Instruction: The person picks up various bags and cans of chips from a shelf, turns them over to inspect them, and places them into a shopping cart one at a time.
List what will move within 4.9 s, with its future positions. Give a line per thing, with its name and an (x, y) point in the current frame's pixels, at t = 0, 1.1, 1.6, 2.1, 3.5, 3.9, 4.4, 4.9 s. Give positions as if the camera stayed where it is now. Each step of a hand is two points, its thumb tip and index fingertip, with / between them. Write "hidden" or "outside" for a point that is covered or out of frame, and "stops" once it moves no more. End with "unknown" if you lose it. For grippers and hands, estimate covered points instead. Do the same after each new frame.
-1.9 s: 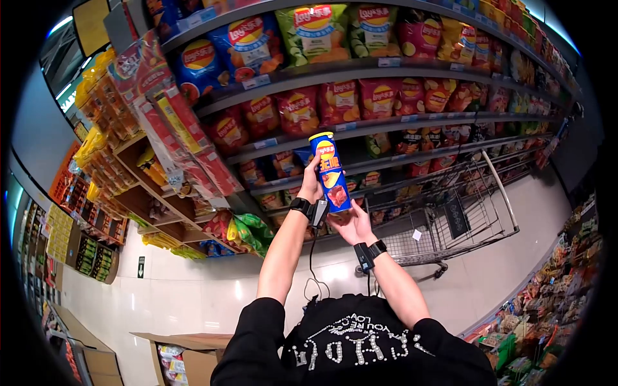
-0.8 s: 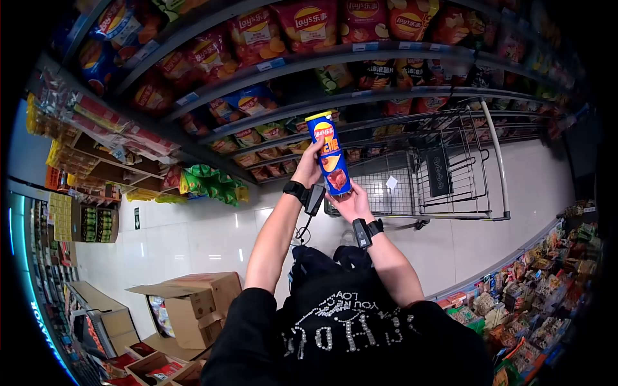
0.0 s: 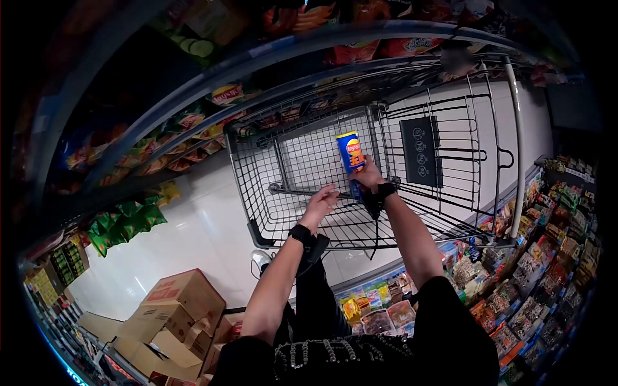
blue Lay's chip can: (353, 162) (382, 169) stops
blue Lay's chip can: hidden hidden hidden hidden hidden hidden (254, 277) (305, 283)
left hand: (330, 197)/(335, 185) (247, 216)/(249, 206) (60, 257)/(58, 244) unknown
right hand: (349, 174)/(359, 158) (335, 174)/(334, 172) (95, 213)/(95, 205) unknown

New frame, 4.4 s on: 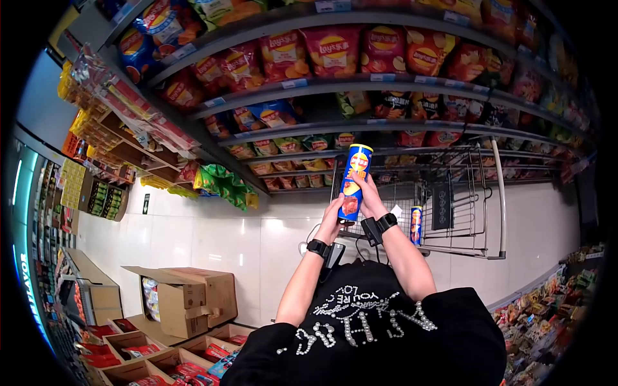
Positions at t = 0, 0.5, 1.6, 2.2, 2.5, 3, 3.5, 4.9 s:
blue Lay's chip can: (354, 182) (370, 202) (360, 179) (388, 200) (406, 206) (404, 217) (407, 224) (407, 224)
left hand: (341, 192)/(350, 196) (351, 211)/(368, 218) (342, 188)/(356, 191) (369, 203)/(376, 211) (390, 210)/(393, 210) (404, 208)/(404, 219) (400, 213)/(398, 222) (110, 28)/(116, 22)
right hand: (354, 170)/(355, 168) (389, 183)/(369, 186) (377, 172)/(369, 167) (386, 197)/(389, 195) (401, 208)/(406, 206) (400, 225)/(408, 219) (417, 220)/(416, 221) (134, 20)/(136, 17)

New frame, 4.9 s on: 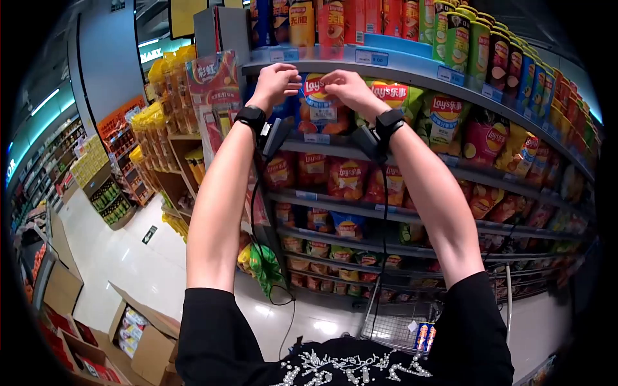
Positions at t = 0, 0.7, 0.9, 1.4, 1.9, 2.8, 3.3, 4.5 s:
yellow Lay's chip can: (302, 24) (301, 15) (298, 13) (277, 9) (375, 162) (406, 296) (412, 296) (407, 311)
left hand: (296, 67)/(297, 66) (311, 32)/(292, 26) (310, 31)/(290, 23) (301, 15)/(291, 10) (366, 126)/(384, 138) (401, 261)/(418, 264) (406, 264)/(421, 265) (416, 308)/(410, 309)
right hand: (326, 85)/(322, 81) (307, 37)/(310, 28) (313, 36)/(312, 27) (301, 29)/(304, 27) (396, 179)/(375, 177) (414, 317)/(399, 313) (422, 317)/(408, 314) (411, 313)/(411, 309)

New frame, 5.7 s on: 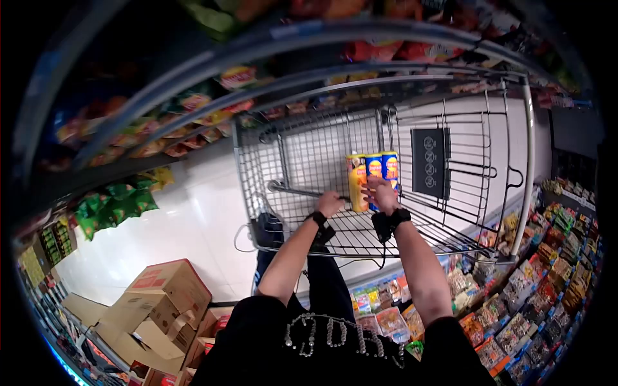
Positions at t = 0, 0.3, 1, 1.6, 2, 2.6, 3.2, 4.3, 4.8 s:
left hand: (344, 199)/(339, 199) (273, 223)/(277, 220) unknown
right hand: (372, 181)/(368, 175) (343, 193)/(338, 185) unknown

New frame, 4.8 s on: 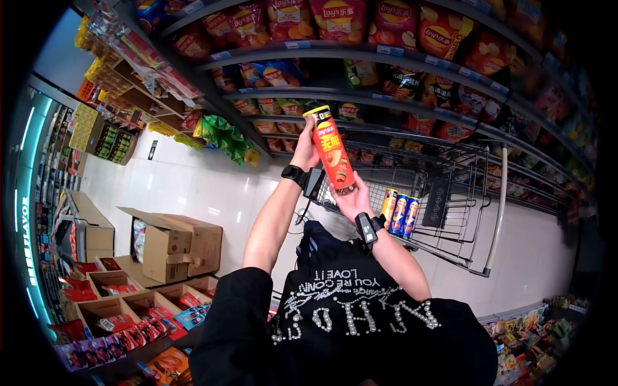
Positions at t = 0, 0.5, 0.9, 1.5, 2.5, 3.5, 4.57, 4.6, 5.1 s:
red Lay's chip can: (331, 149) (360, 173) (378, 191) (376, 203) stops
left hand: (308, 114)/(329, 117) (366, 166)/(363, 166) (384, 192)/(373, 187) (376, 208)/(369, 205) outside unknown
right hand: (356, 169)/(342, 169) (373, 186)/(370, 186) (386, 202)/(384, 198) (389, 203)/(389, 202) outside unknown

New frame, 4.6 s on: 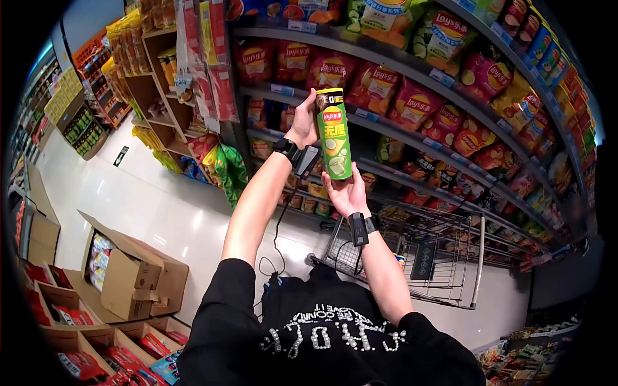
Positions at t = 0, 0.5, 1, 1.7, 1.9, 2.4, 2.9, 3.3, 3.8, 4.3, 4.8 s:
green Lay's chip can with black band: (334, 134) (331, 135) (337, 151) (366, 237) (365, 241) (360, 255) (365, 251) stops
left hand: (312, 85)/(341, 94) (309, 87)/(337, 95) (319, 109)/(339, 115) (372, 234)/(370, 236) (372, 241)/(367, 241) (364, 258)/(357, 254) (358, 243)/(358, 244) (397, 136)/(398, 134) (491, 7)/(487, 0) (499, 9)/outside outside
right hand: (355, 161)/(336, 158) (353, 160)/(335, 158) (354, 172)/(335, 173) (376, 248)/(372, 244) (372, 251)/(368, 247) (380, 260)/(373, 263) (381, 246)/(380, 242) (439, 162)/(436, 159) (518, 43)/(513, 37) (503, 23)/(499, 14) (507, 17)/(506, 8)

